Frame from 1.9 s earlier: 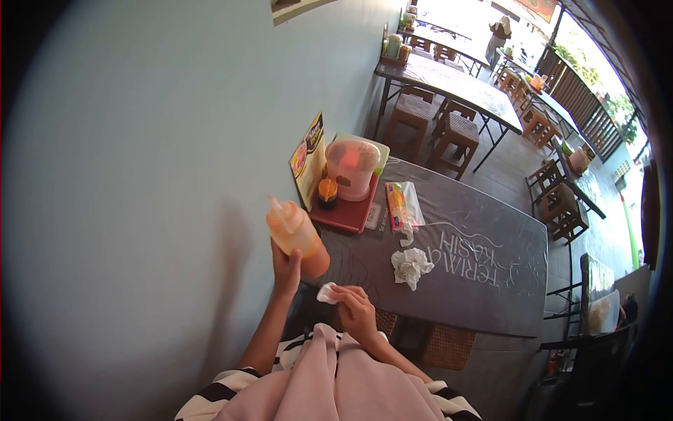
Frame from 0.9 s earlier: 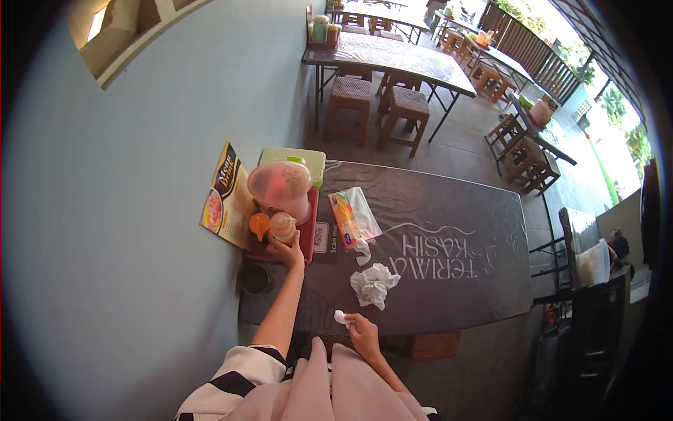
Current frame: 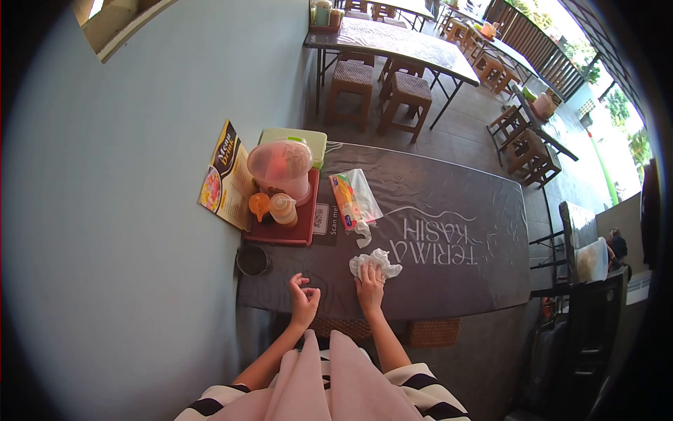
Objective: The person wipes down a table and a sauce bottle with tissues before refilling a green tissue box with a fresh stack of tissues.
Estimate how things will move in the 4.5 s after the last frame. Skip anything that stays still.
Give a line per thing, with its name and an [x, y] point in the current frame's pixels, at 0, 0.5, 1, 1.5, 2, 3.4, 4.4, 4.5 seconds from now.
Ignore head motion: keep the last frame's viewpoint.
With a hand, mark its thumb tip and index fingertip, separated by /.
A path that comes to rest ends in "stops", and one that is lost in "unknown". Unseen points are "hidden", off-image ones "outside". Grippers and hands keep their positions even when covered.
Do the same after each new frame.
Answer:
crumpled wad of white tissues: [374, 265] [389, 232] [376, 230] [365, 243] [342, 280] [404, 239] [342, 245] [315, 254]
left hand: [319, 290]/[301, 273] [304, 296]/[285, 281] [296, 309]/[277, 295] [303, 315]/[285, 302] [333, 338]/[329, 315] [356, 404]/[362, 395] stops
right hand: [355, 280]/[364, 264] [391, 236]/[396, 227] [375, 238]/[380, 227] [359, 254]/[360, 237] [351, 288]/[339, 279] [404, 248]/[407, 235] [345, 256]/[343, 241] [320, 266]/[314, 249]

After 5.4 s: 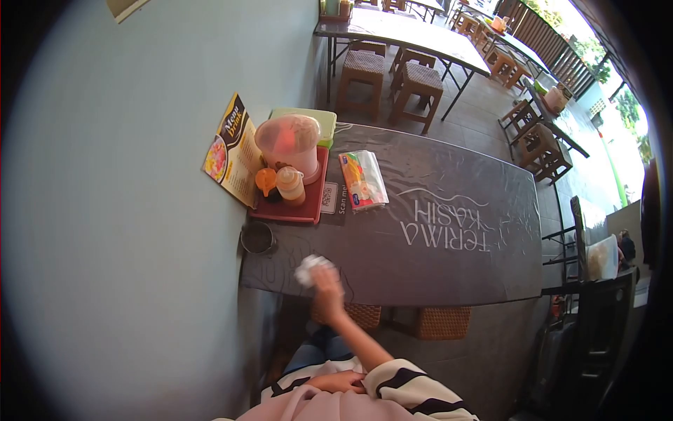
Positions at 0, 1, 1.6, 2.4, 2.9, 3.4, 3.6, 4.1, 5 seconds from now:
crumpled wad of white tissues: [312, 270] [319, 266] [442, 193] [344, 262] [338, 217] [344, 223] [312, 237] [389, 243] [327, 260]
right hand: [322, 284]/[315, 268] [330, 280]/[321, 265] [442, 199]/[445, 187] [352, 275]/[343, 260] [345, 228]/[342, 212] [350, 236]/[347, 219] [313, 249]/[310, 233] [387, 255]/[391, 238] [333, 274]/[330, 258]

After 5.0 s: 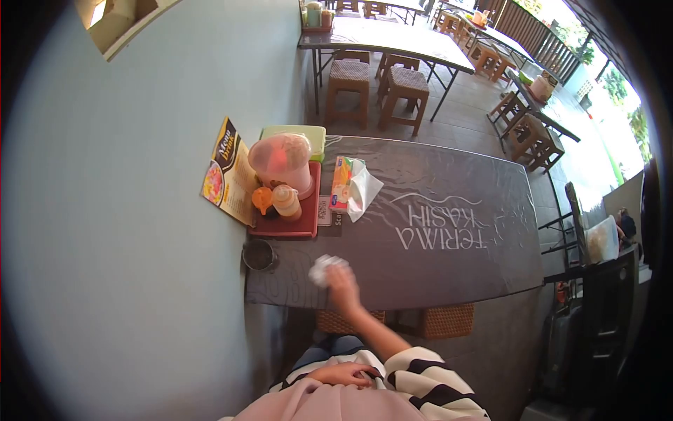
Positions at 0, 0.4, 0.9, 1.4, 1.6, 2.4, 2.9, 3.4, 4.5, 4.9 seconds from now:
crumpled wad of white tissues: [327, 270] [348, 254] [365, 260] stops
green tissue box: [298, 138] [298, 138] [298, 138] [298, 138] [286, 136] [336, 225] [320, 275] [320, 279] stops
left hand: [371, 384]/[380, 376] [370, 379]/[378, 371] [365, 349]/[373, 342] [338, 302]/[347, 297] [334, 298]/[343, 293] [360, 349]/[371, 339] [309, 317]/[308, 309] [314, 307]/[300, 286] [320, 305]/[297, 280] [320, 306]/[296, 279]
right hand: [334, 284]/[330, 268] [354, 265]/[351, 249] [343, 210]/[354, 183] [310, 153]/[303, 120] [310, 155]/[301, 124] [334, 273]/[364, 234] [312, 309]/[340, 283] [372, 260]/[379, 249] [291, 270]/[289, 252] [303, 253]/[298, 238]

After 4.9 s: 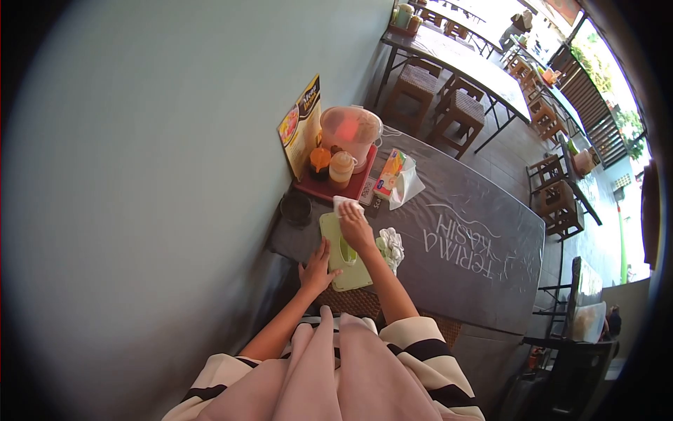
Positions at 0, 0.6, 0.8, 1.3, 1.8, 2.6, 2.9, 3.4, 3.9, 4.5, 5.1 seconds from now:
small white tissue: [346, 205] [366, 255] [359, 217] [368, 269] [368, 268] [343, 262] [344, 260] [344, 256] [342, 232] [341, 231] [345, 226]
right hand: [341, 220]/[341, 204] [360, 270]/[361, 255] [352, 232]/[352, 218] [364, 287]/[363, 272] [362, 288]/[361, 271] [330, 277]/[332, 261] unknown

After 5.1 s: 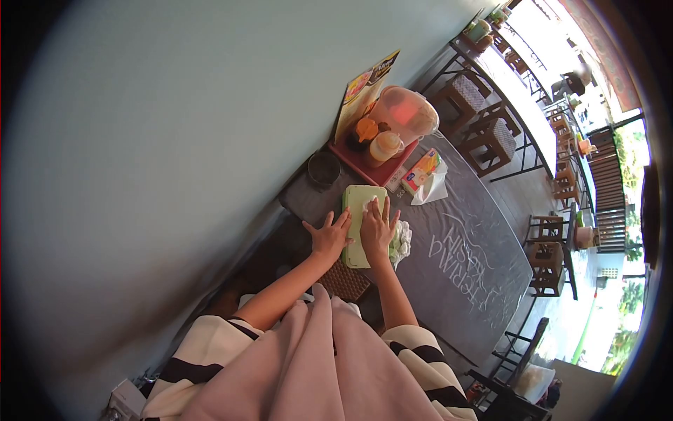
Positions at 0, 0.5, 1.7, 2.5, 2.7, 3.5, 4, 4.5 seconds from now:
small white tissue: [370, 205] [376, 192] [362, 182] [353, 188] [351, 188] [346, 191] [349, 187] [348, 202]
right hand: [367, 215]/[371, 203] [369, 202]/[375, 191] [357, 196]/[361, 182] [353, 193]/[356, 181] [349, 195]/[354, 183] [347, 194]/[351, 181] [352, 198]/[350, 183] [354, 216]/[349, 200]

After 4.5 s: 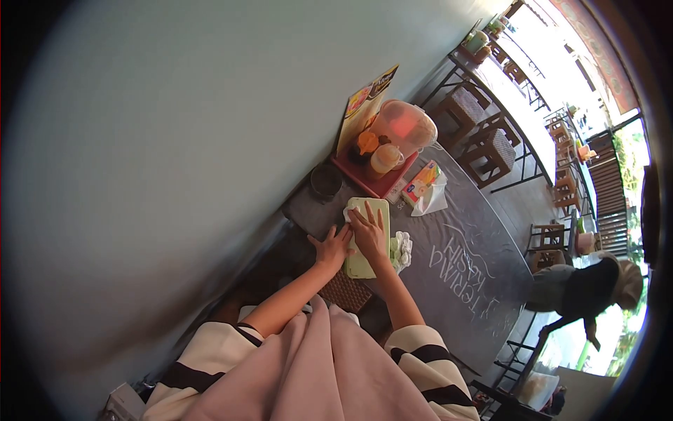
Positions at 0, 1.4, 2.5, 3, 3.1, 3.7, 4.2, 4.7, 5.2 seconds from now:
small white tissue: [349, 213] [353, 199] [372, 193] [357, 203] [373, 199] [390, 209] [391, 221] [363, 271] [360, 272]
right hand: [356, 226]/[351, 211] [355, 208]/[351, 200] [379, 193]/[376, 194] [360, 214]/[362, 197] [372, 211]/[376, 195] [385, 215]/[389, 204] [388, 232]/[390, 218] [355, 282]/[361, 266] [346, 283]/[358, 268]

